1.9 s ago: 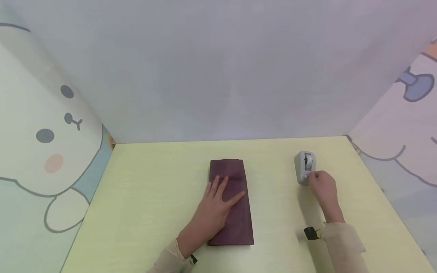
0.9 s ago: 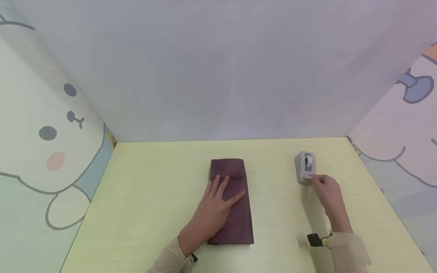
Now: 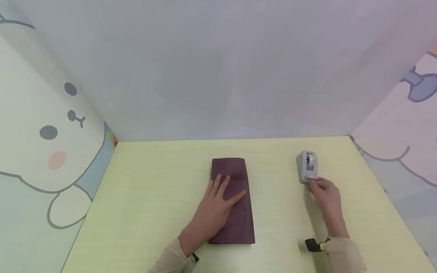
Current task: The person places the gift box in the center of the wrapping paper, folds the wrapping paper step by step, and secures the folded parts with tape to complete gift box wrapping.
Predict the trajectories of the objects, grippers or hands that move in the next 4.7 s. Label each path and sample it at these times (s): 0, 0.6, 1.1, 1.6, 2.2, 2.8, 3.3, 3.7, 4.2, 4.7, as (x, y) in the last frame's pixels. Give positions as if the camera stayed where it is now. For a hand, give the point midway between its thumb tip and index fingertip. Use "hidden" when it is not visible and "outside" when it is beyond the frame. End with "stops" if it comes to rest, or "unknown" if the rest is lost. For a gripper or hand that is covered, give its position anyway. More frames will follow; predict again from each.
gift box in purple wrapping paper: (231, 199) (231, 199) (231, 199) (231, 199) (231, 199) (231, 199) (231, 199) (231, 199) (236, 188) (235, 189)
piece of clear tape: (311, 180) (299, 184) (251, 190) (246, 193) (244, 194) (245, 195) (245, 197) (244, 196) (249, 185) (248, 185)
right hand: (314, 186) (300, 187) (253, 188) (246, 189) (244, 189) (247, 192) (251, 194) (248, 192) (246, 191) (243, 210)

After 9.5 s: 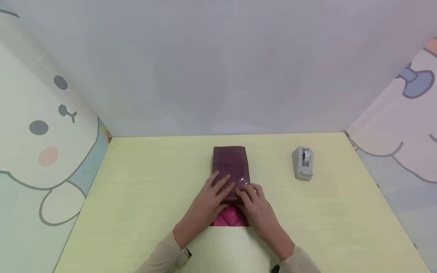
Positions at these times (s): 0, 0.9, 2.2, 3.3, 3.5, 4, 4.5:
left hand: (232, 197) (231, 196) (227, 193) (240, 200) (241, 200) (238, 201) (237, 202)
right hand: (237, 200) (239, 199) (245, 199) (253, 214) (253, 219) stops

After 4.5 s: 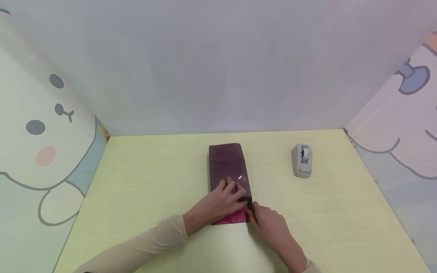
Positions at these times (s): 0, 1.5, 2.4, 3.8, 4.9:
right hand: (252, 217) (253, 224) (247, 222) (242, 215) (252, 204)

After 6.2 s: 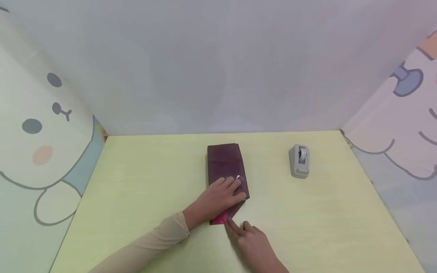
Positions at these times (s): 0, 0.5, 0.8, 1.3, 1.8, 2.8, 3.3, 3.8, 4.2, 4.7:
left hand: (237, 196) (234, 194) (236, 198) (234, 193) (205, 210) (220, 213) (221, 219) (224, 219) (223, 227) (224, 222)
right hand: (233, 233) (249, 198) (245, 198) (241, 197) stops

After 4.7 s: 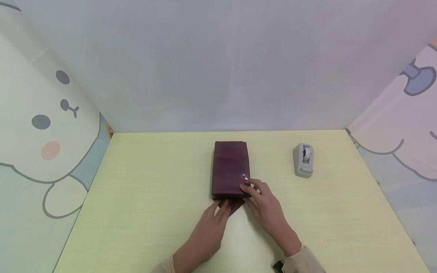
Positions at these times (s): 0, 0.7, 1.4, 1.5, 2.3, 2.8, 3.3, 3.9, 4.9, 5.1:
left hand: (226, 220) (225, 191) (230, 191) (230, 192) (229, 192) (231, 190) (232, 190) (228, 190) (233, 192) (232, 192)
right hand: (243, 196) (243, 197) (243, 194) (243, 194) (243, 194) (243, 193) (247, 206) (234, 215) (236, 223) (237, 223)

